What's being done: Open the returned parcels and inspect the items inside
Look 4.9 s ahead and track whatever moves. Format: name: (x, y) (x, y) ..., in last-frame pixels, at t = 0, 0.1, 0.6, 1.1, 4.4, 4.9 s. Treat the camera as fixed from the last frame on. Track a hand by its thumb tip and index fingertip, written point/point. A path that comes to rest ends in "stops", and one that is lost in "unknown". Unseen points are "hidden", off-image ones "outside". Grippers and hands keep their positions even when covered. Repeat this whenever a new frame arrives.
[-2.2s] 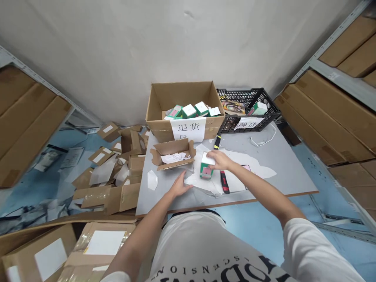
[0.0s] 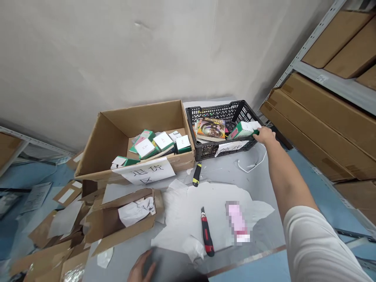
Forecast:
left hand: (154, 262)/(154, 252) (153, 264)/(154, 253) (120, 257)/(109, 246) (115, 251)/(116, 229) outside outside
right hand: (253, 135)/(256, 132) (256, 138)/(258, 133) (208, 198)/(212, 181) (152, 237)/(152, 213) outside unknown

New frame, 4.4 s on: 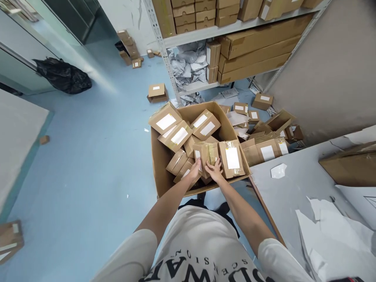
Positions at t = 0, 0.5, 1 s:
cardboard parcel with shiny yellow tape: (207, 157) (206, 162) (200, 153)

